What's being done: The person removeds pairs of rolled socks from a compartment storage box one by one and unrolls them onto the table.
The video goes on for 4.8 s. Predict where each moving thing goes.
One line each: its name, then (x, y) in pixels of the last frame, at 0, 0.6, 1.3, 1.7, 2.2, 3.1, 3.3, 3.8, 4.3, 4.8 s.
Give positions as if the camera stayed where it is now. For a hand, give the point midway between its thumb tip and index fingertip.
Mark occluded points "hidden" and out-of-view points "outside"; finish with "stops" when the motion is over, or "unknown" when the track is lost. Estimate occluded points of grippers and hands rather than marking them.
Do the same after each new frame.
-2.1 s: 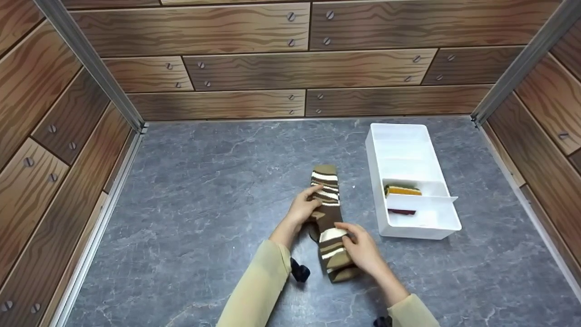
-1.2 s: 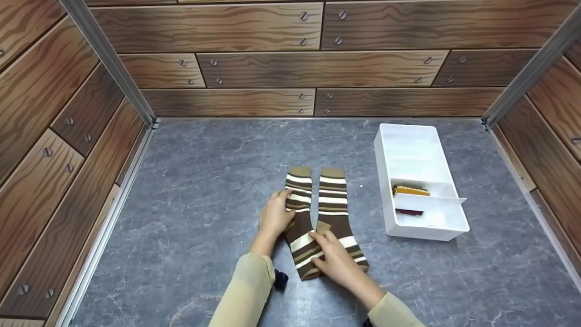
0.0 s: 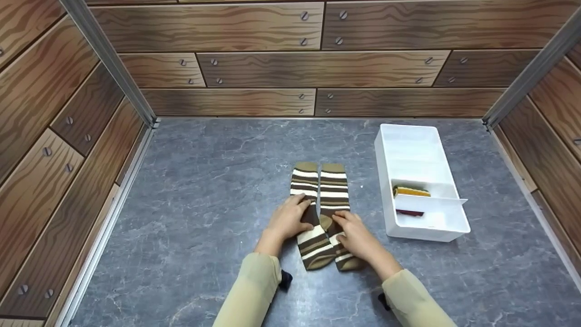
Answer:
white plastic divider: (430, 204) (430, 204) (422, 204) (416, 208) (415, 206) (421, 208) stops
left hand: (320, 215) (341, 213) (387, 209) (398, 207) (400, 199) (408, 204) stops
right hand: (342, 227) (380, 211) (417, 193) (415, 198) (417, 197) (420, 198) (420, 199) (422, 201) (423, 200) (428, 194)

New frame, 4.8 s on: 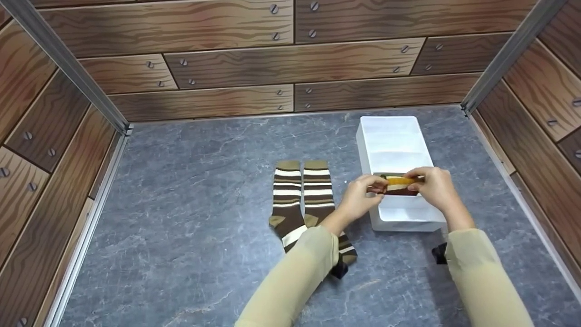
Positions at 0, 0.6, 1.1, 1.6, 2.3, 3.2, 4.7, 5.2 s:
beige sock with maroon cuff: (399, 183) (401, 178) (391, 173) (330, 177) (243, 206) (237, 224) (239, 245) (238, 243)
beige sock with maroon cuff: (399, 185) (401, 181) (391, 175) (330, 180) (243, 208) (237, 225) (239, 246) (238, 245)
left hand: (390, 193) (390, 186) (385, 181) (327, 185) (247, 208) (246, 224) (242, 234) (259, 216)
right hand: (411, 185) (416, 178) (407, 172) (347, 178) (264, 206) (253, 221) (252, 233) (256, 246)

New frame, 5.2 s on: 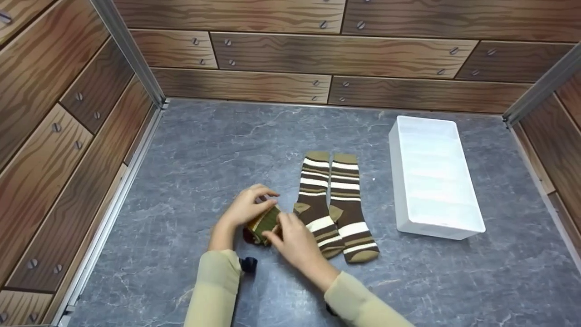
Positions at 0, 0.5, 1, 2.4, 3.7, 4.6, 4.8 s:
beige sock with maroon cuff: (263, 224) (261, 222) (261, 220) (260, 220) (261, 211) (266, 204) (266, 204)
beige sock with maroon cuff: (263, 226) (261, 223) (261, 221) (260, 222) (261, 214) (266, 206) (266, 206)
left hand: (285, 201) (275, 203) (269, 205) (258, 219) (256, 208) (273, 223) (275, 223)
right hand: (281, 230) (280, 222) (280, 219) (278, 211) (269, 208) (279, 188) (279, 192)

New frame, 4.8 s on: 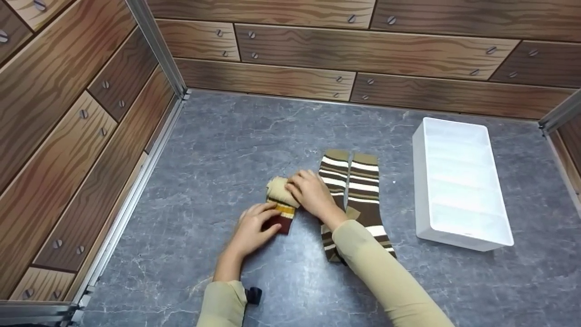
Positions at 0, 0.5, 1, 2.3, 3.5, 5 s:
beige sock with maroon cuff: (282, 201) (281, 202) (282, 210) (282, 217) (281, 213) (248, 198)
beige sock with maroon cuff: (282, 203) (281, 204) (282, 211) (282, 218) (283, 213) (251, 202)
left hand: (290, 221) (291, 225) (288, 238) (297, 239) (301, 237) (245, 209)
right hand: (295, 189) (297, 190) (300, 183) (300, 182) (294, 182) (293, 210)

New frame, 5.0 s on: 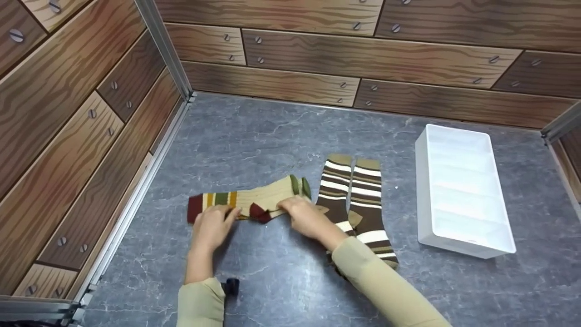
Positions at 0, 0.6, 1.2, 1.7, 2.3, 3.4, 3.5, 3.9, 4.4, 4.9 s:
beige sock with maroon cuff: (251, 200) (260, 207) (270, 208) (279, 204) (291, 199) (291, 198) (291, 198) (292, 200) (270, 199) (250, 203)
beige sock with maroon cuff: (254, 204) (266, 210) (280, 207) (287, 205) (295, 210) stops
left hand: (247, 211) (261, 194) (281, 189) (289, 188) (293, 184) (288, 189) (289, 188) (296, 185) (273, 182) (253, 189)
right hand: (295, 213) (277, 246) (267, 249) (277, 244) (295, 239) (315, 229) (314, 227) (310, 228) (288, 221) (269, 235)

